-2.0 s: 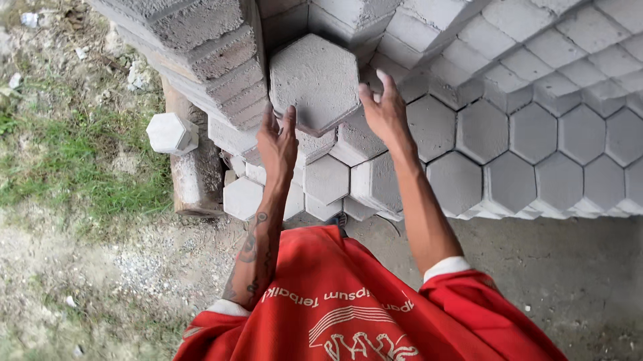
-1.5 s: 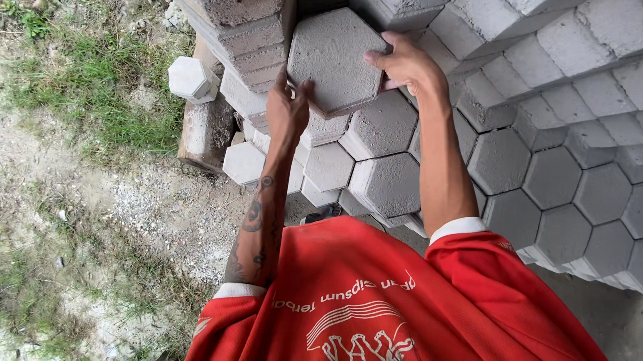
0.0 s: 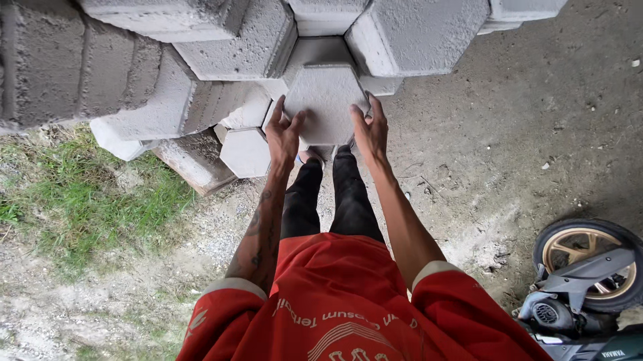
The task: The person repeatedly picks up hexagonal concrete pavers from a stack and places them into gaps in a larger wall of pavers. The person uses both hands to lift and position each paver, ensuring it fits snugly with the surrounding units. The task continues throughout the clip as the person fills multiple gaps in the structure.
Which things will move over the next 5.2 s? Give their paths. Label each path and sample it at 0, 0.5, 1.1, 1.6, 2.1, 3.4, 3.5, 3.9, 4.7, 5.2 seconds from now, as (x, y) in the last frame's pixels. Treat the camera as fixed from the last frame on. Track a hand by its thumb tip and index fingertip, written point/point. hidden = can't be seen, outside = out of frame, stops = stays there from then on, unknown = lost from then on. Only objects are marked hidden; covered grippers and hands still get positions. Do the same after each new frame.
grey hexagonal concrete paver: (325, 103) (325, 75) (324, 71) (327, 50) stops
grey hexagonal concrete paver: (166, 10) (166, 10) (166, 10) (166, 10) outside (233, 30) (277, 69) (335, 116) (334, 105) (334, 79)
left hand: (303, 117)/(284, 101) (308, 99)/(307, 98) (306, 106)/(292, 93) (250, 136)/(258, 124) (126, 84)/(121, 63) (200, 116)/(168, 88) (237, 135)/(212, 106) (296, 131)/(291, 107) (316, 160)/(328, 122) (317, 135)/(327, 93)
right hand: (353, 110)/(366, 95) (357, 104)/(352, 99) (352, 104)/(356, 93) outside (213, 70)/(251, 20) outside (342, 53)/(345, 8) (375, 125)/(389, 109) (353, 148)/(350, 125) (350, 131)/(349, 95)

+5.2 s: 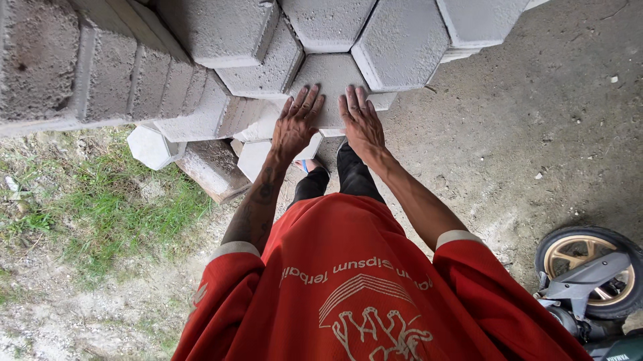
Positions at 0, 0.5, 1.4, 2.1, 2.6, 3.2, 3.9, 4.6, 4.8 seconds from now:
grey hexagonal concrete paver: (330, 90) (325, 93) (332, 97) (324, 108) (321, 111) (323, 84) (313, 96) stops
left hand: (317, 136)/(324, 101) (325, 140)/(316, 106) (311, 119)/(292, 105) (316, 134)/(309, 130) (297, 133)/(303, 136) (304, 121)/(306, 131) (276, 130)/(276, 121) (243, 95)/(222, 80) (238, 90)/(221, 76)
right hand: (344, 133)/(341, 102) (343, 133)/(341, 102) (351, 138)/(352, 137) (346, 134)/(345, 139) (339, 141)/(336, 145) (347, 112)/(344, 115) (326, 85)/(333, 91) (295, 73)/(278, 23) (297, 66)/outside

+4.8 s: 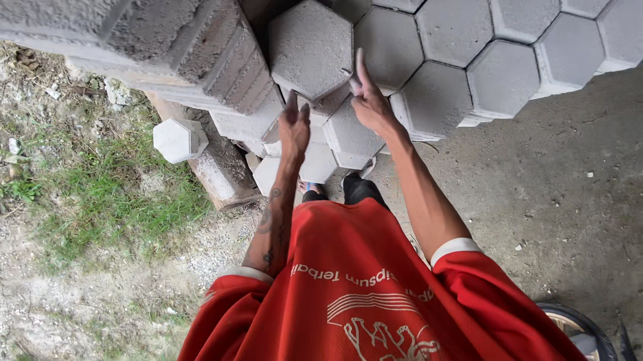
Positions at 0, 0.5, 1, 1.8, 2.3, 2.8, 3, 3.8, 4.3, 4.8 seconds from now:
grey hexagonal concrete paver: (311, 48) (314, 48) (327, 84) (368, 140) (375, 143) (376, 134) (377, 125) (368, 131) stops
left hand: (307, 109)/(292, 96) (310, 93)/(292, 89) (297, 106)/(288, 94) (342, 142)/(330, 133) (354, 153)/(338, 134) (364, 176)/(371, 147) (364, 169)/(371, 137) (354, 202)/(341, 177) (334, 223)/(325, 211) (286, 216)/(288, 203)
right hand: (360, 102)/(366, 52) (355, 27)/(359, 2) (371, 98)/(369, 91) (391, 155)/(404, 143) (394, 167)/(413, 146) (376, 175)/(384, 151) (376, 167)/(382, 141) (380, 181)/(390, 155) (360, 223)/(365, 209) (312, 212)/(318, 198)

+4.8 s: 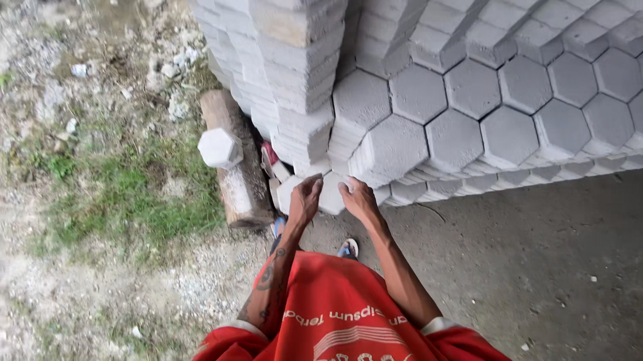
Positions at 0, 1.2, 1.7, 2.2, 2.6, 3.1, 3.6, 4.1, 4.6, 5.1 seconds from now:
grey hexagonal concrete paver: hidden outside outside (266, 23) (314, 180) (325, 189) (331, 177) (334, 171) stops
left hand: (322, 185)/(323, 179) outside outside (202, 41)/(191, 7) (283, 185)/(281, 169) (310, 192)/(305, 183) (316, 181)/(307, 173) (315, 180)/(315, 176) (311, 191)/(308, 191) (282, 143)/(287, 141)
right hand: (343, 189)/(348, 185) outside outside (304, 64)/(342, 47) (333, 201)/(348, 194) (337, 202)/(345, 200) (343, 191)/(345, 194) (342, 185)/(345, 184) (335, 195)/(335, 196) (337, 135)/(338, 130)

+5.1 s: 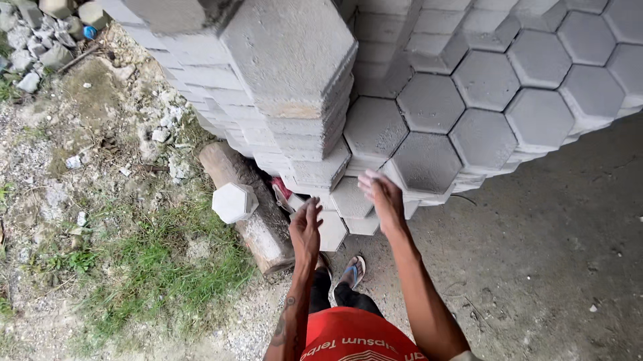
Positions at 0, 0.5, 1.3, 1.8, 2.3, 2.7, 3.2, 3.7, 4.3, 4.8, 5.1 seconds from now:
grey hexagonal concrete paver: (288, 48) (295, 55) (301, 82) (341, 202) (362, 235) (358, 204) (357, 194) stops
grey hexagonal concrete paver: (296, 126) (296, 126) (296, 126) (296, 126) (296, 126) (296, 126) (296, 126) (296, 126) (296, 126) (289, 109) (289, 106)
left hand: (314, 208)/(316, 201) (236, 99)/(214, 78) (238, 101)/(223, 86) (299, 234)/(288, 212) (339, 238)/(335, 228) (341, 208)/(334, 200) (340, 209)/(341, 211) (353, 233)/(344, 230) (274, 172)/(268, 157) (252, 123)/(237, 108) (255, 120)/(239, 110)
right hand: (371, 183)/(368, 174) (345, 67)/(339, 76) (323, 88)/(355, 63) (387, 226)/(397, 201) (382, 245)/(389, 234) (377, 214)/(384, 205) (373, 209)/(370, 208) (368, 229)/(371, 228) (362, 130)/(365, 119) (333, 145)/(339, 142) (322, 111)/(345, 86)

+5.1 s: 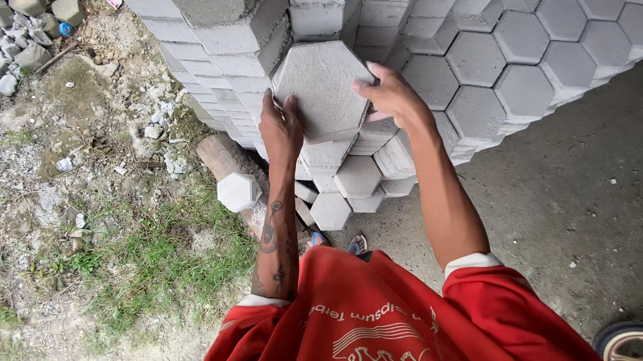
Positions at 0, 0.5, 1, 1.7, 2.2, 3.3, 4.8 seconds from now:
grey hexagonal concrete paver: (321, 88) (343, 115) (377, 211) (369, 185) (367, 184) (370, 174) hidden
grey hexagonal concrete paver: (325, 124) (325, 124) (325, 124) (325, 124) (325, 124) (325, 124) (343, 144)
left hand: (290, 102)/(270, 95) (306, 136)/(294, 119) (355, 223)/(346, 212) (361, 201)/(343, 185) (356, 212)/(362, 195) (340, 205)/(337, 201) (325, 166)/(303, 150)
right hand: (355, 90)/(370, 67) (369, 124)/(387, 94) (394, 218)/(399, 208) (382, 198)/(390, 184) (378, 210)/(372, 199) (384, 183)/(379, 178) (373, 151)/(381, 129)

